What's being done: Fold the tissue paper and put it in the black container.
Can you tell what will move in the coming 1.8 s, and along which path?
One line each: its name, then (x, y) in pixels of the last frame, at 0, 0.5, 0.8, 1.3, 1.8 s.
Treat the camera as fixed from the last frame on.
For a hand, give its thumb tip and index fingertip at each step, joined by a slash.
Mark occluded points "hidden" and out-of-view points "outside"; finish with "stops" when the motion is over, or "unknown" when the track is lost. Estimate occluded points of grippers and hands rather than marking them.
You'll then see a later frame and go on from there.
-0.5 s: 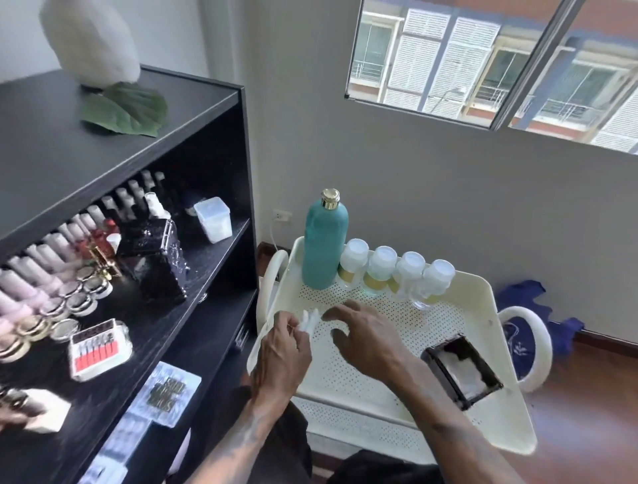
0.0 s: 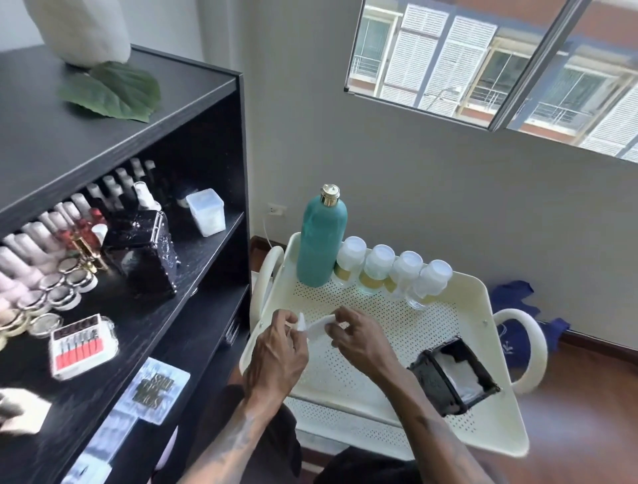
black ornate container: (454, 376) (454, 376) (454, 376) (457, 393) (468, 399)
white tissue piece: (300, 322) (304, 337) (305, 337) (405, 320) (456, 380)
white tissue piece: (320, 326) (467, 355) (448, 365) (453, 376) hidden
left hand: (295, 325)/(295, 319) (306, 336)/(303, 339) (306, 337)/(305, 342) (399, 325)/(405, 327) (447, 370)/(443, 375)
right hand: (327, 320)/(329, 326) (484, 354)/(488, 363) (468, 373)/(451, 378) (437, 412)/(473, 365) (452, 419)/(473, 372)

